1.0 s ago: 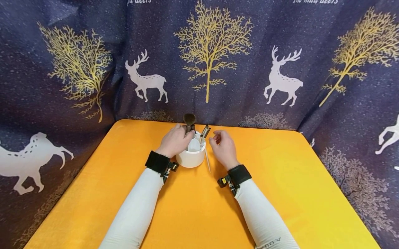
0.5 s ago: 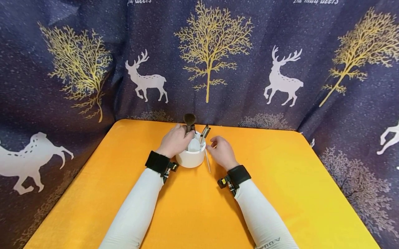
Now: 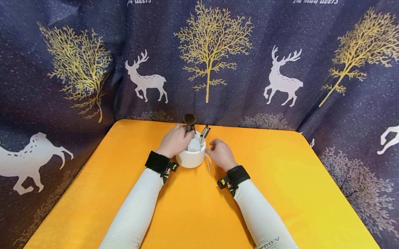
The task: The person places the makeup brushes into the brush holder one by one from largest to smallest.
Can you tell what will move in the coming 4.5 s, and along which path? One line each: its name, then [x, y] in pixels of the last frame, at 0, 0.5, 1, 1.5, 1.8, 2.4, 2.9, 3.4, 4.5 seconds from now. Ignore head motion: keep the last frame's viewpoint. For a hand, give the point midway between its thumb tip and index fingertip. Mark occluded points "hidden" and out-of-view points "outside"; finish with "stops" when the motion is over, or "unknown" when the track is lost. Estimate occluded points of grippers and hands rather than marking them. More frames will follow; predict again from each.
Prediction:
thin white makeup brush: [208, 158] [208, 158] [208, 157] [213, 154] [214, 154] [217, 149] [220, 144] [219, 138] [214, 130]
right hand: [207, 148] [207, 152] [208, 156] [213, 157] [213, 158] [215, 148] [218, 141] [219, 135] [215, 128]

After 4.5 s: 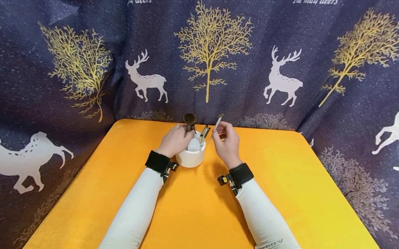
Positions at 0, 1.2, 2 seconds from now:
thin white makeup brush: [214, 130] [208, 132] [204, 137]

